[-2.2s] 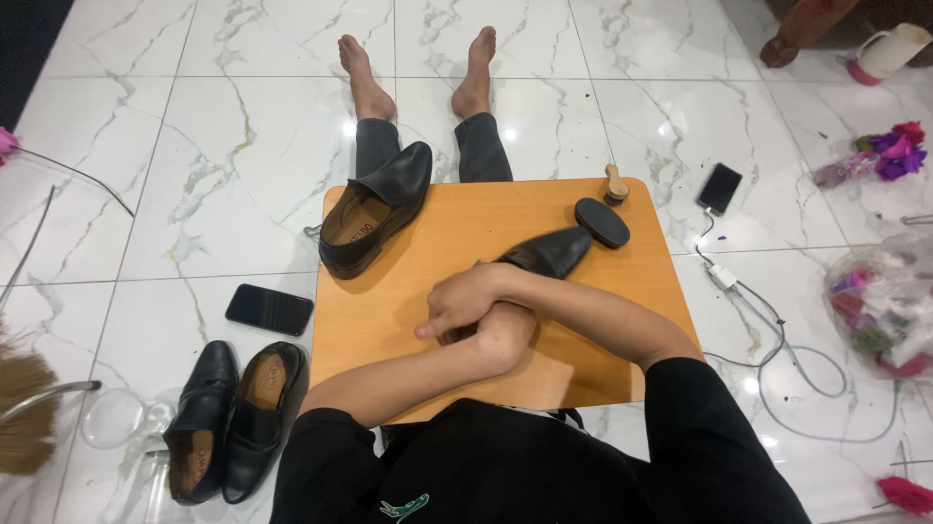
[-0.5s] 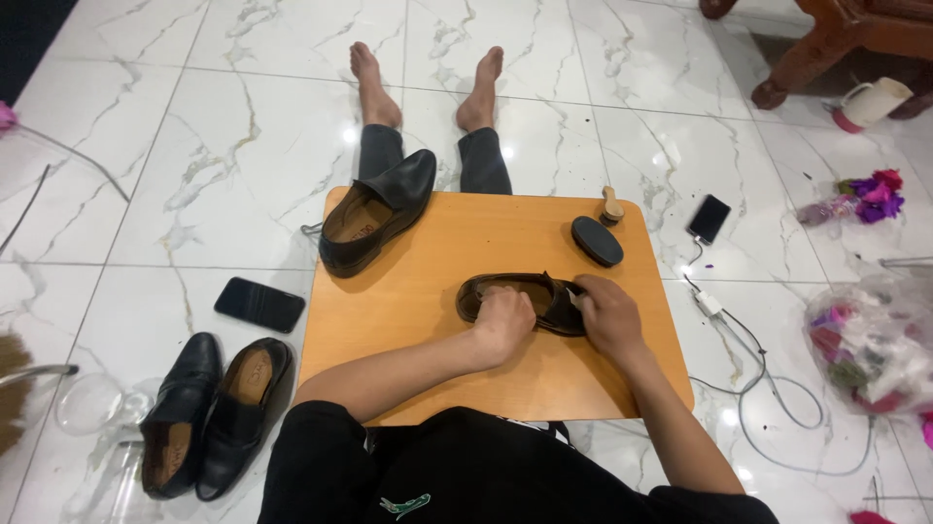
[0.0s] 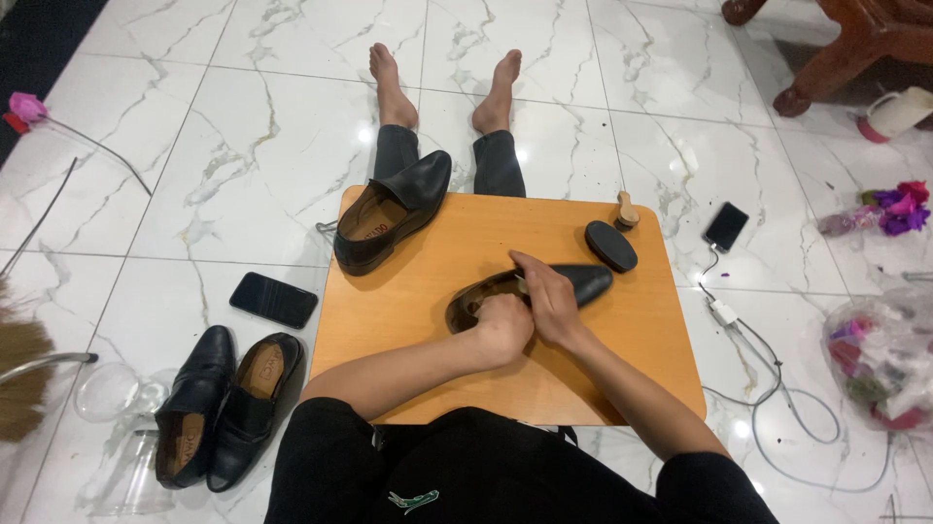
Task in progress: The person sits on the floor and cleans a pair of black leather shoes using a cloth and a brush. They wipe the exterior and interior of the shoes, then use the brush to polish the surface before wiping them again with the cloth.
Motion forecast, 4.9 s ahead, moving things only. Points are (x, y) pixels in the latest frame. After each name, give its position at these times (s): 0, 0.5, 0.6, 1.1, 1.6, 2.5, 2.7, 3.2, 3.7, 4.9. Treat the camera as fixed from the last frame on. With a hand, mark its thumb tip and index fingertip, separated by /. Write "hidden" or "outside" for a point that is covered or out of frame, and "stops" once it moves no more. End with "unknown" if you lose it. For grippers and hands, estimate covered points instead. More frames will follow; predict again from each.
black leather shoe: (525, 294) (523, 295) (520, 293) (515, 290) (504, 285) (500, 269) (495, 268) (490, 260) (484, 273) (483, 238)
left hand: (503, 326)/(502, 326) (503, 326)/(496, 331) (504, 326)/(497, 332) (505, 328)/(494, 334) (511, 316)/(501, 329) (538, 325)/(512, 286) (531, 277)/(516, 270) (486, 208)/(520, 220) (439, 209)/(501, 208) (438, 240)/(470, 243)
right hand: (532, 268)/(510, 254) (581, 269)/(589, 246) (568, 266)/(571, 246) (551, 278)/(545, 254) (511, 245)/(508, 226) (525, 230)/(526, 203) (528, 229)/(529, 209) (480, 309)/(499, 269) (465, 213)/(474, 174) (472, 312)/(462, 266)

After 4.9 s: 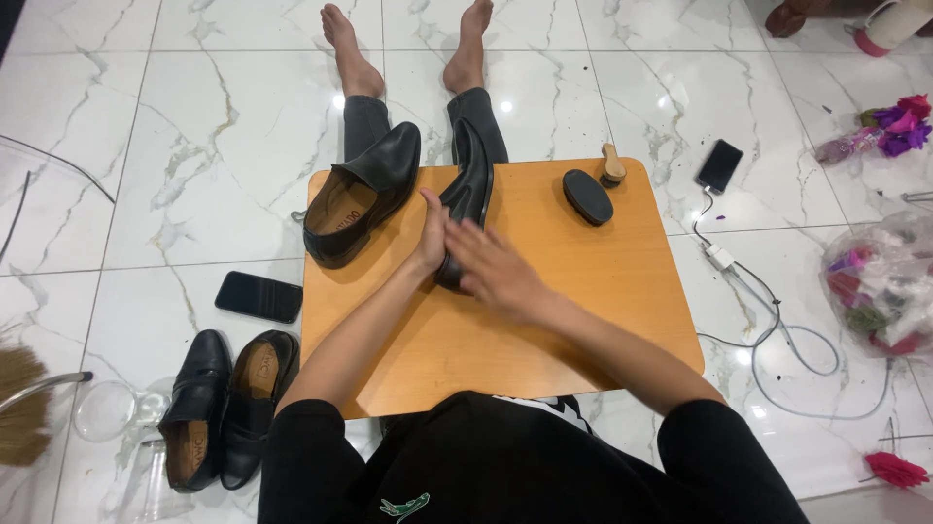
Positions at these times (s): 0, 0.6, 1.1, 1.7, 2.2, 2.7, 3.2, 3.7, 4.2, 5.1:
black leather shoe: (468, 201) (482, 197) (487, 251) (487, 245) (494, 243) (491, 240) (504, 246) (503, 247) (510, 235) (514, 232)
small beige cloth: hidden hidden hidden hidden (538, 274) (521, 278) (485, 225) (523, 239) (569, 251) (503, 282)
left hand: (421, 208)/(455, 207) (500, 205)/(497, 238) (548, 292)/(511, 274) (508, 285)/(501, 268) (465, 266)/(469, 259) (471, 265)/(472, 259) (477, 260)/(473, 259) (483, 262)/(475, 256) (493, 258)/(484, 268) (466, 206)/(515, 224)
right hand: (458, 284)/(443, 237) (444, 133)/(451, 113) (471, 226)/(448, 239) (492, 190)/(481, 180) (533, 258)/(515, 232) (487, 196)/(481, 177) (414, 190)/(398, 192) (529, 235)/(518, 249) (587, 247)/(575, 225) (486, 331)/(489, 330)

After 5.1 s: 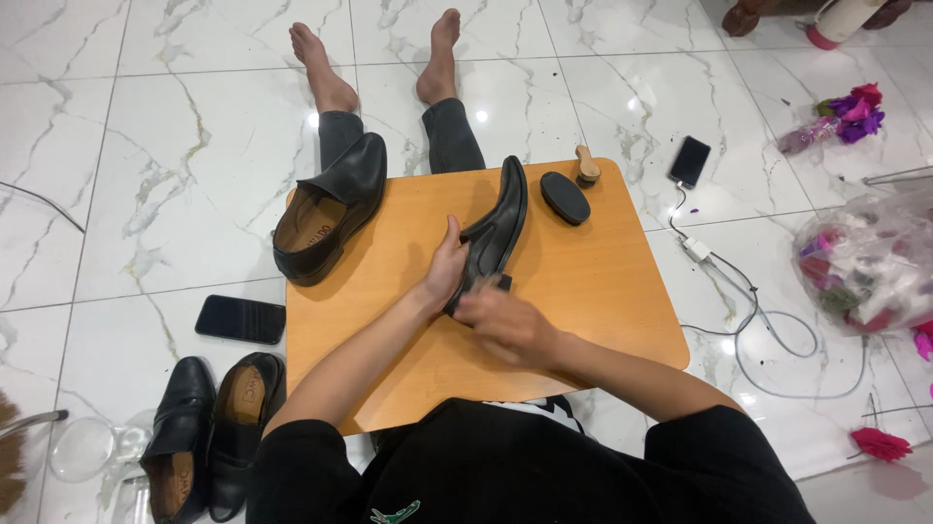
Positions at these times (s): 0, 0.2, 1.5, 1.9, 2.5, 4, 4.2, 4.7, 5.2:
black leather shoe: (494, 237) (496, 236) (522, 279) (495, 245) (461, 225) (492, 285) stops
left hand: (444, 213)/(495, 229) (439, 216)/(504, 226) (496, 240)/(525, 237) (471, 239)/(505, 240) (456, 231)/(477, 213) (553, 313)/(512, 291) (546, 320)/(509, 294) (538, 334)/(507, 297) (539, 335)/(506, 299)
right hand: (469, 337)/(472, 336) (469, 331)/(459, 332) (502, 255)/(489, 244) (499, 320)/(487, 296) (472, 260)/(458, 224) (476, 270)/(460, 271) (482, 254)/(465, 250) (491, 248)/(469, 237) (490, 258)/(472, 256)

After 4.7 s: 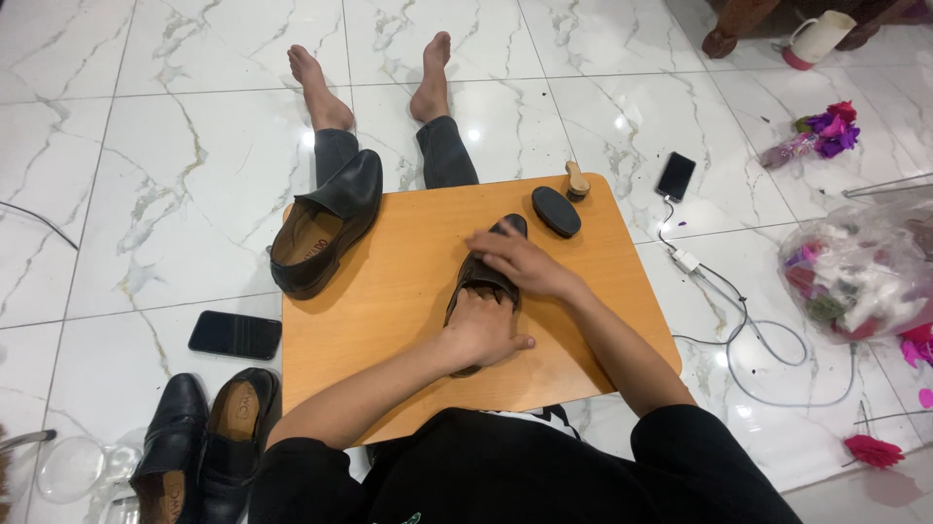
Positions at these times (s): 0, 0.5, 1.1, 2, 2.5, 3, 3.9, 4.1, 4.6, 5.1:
small beige cloth: hidden hidden hidden (500, 232) (481, 263) (476, 289) (489, 247) hidden hidden hidden
left hand: (534, 338)/(503, 304) (535, 339)/(502, 306) (534, 338)/(503, 303) (536, 340)/(504, 303) (535, 340)/(503, 304) (538, 340)/(503, 317) (537, 340)/(504, 302) (539, 341)/(506, 302) (534, 326)/(506, 315) (523, 322)/(498, 314)
right hand: (486, 256)/(464, 246) (486, 265)/(467, 263) (482, 270)/(461, 273) (505, 226)/(495, 204) (489, 258)/(469, 257) (483, 282)/(462, 280) (492, 236)/(478, 224) (494, 223)/(482, 208) (472, 271)/(451, 276) (441, 299)/(440, 317)

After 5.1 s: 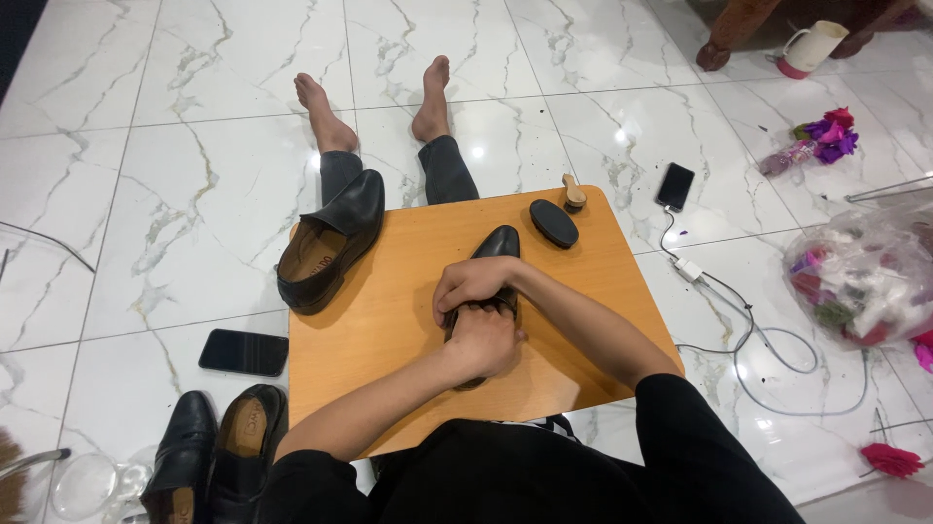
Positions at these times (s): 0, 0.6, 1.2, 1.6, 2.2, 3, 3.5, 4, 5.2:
black leather shoe: (487, 300) (488, 299) (493, 292) (492, 292) (481, 297) (494, 291) (490, 288) (482, 286) (488, 321)
small beige cloth: hidden hidden (508, 244) (513, 285) (497, 244) (504, 241) (489, 238) (495, 233) (490, 270)
left hand: (523, 329)/(499, 322) (525, 332)/(506, 333) (525, 328)/(505, 318) (527, 334)/(503, 320) (458, 251)/(458, 252) (482, 246)/(481, 252) (476, 246)/(474, 254) (469, 245)/(470, 254) (478, 273)/(477, 280)
right hand: (441, 308)/(441, 326) (437, 348)/(435, 343) (518, 243)/(508, 243) (524, 297)/(516, 288) (508, 240)/(497, 240) (516, 238)/(509, 237) (502, 239)/(496, 238) (504, 237)/(499, 235) (504, 269)/(498, 267)

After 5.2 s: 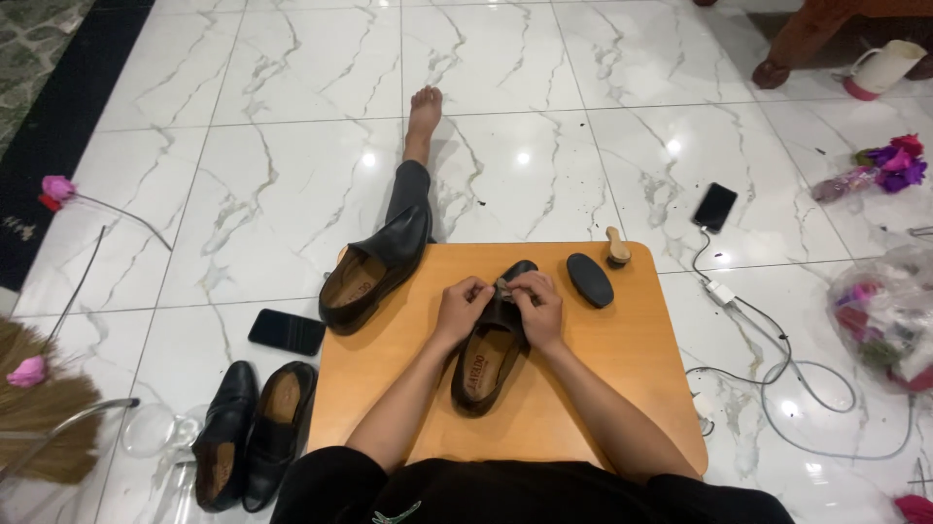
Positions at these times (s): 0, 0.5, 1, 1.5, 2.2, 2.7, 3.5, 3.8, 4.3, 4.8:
black leather shoe: (494, 336) (492, 338) (498, 340) (496, 349) (492, 344) (491, 328) (489, 313) (483, 300) (475, 291) (480, 292)
small beige cloth: (501, 288) (502, 289) (508, 287) (492, 310) (508, 292) (508, 359) (514, 295) (513, 320) (480, 348) (482, 347)
left hand: (491, 289)/(489, 296) (491, 291)/(491, 297) (502, 300)/(498, 288) (466, 285)/(479, 265) (494, 327)/(496, 268) (482, 312)/(496, 292) (480, 298)/(489, 278) (473, 282)/(475, 266) (453, 273)/(458, 256) (465, 275)/(469, 255)
right hand: (514, 289)/(508, 287) (513, 289)/(507, 287) (520, 281)/(511, 272) (501, 311)/(488, 308) (520, 296)/(505, 288) (494, 385)/(516, 344) (512, 310)/(520, 281) (506, 324)/(503, 317) (483, 364)/(479, 359) (487, 359)/(479, 364)

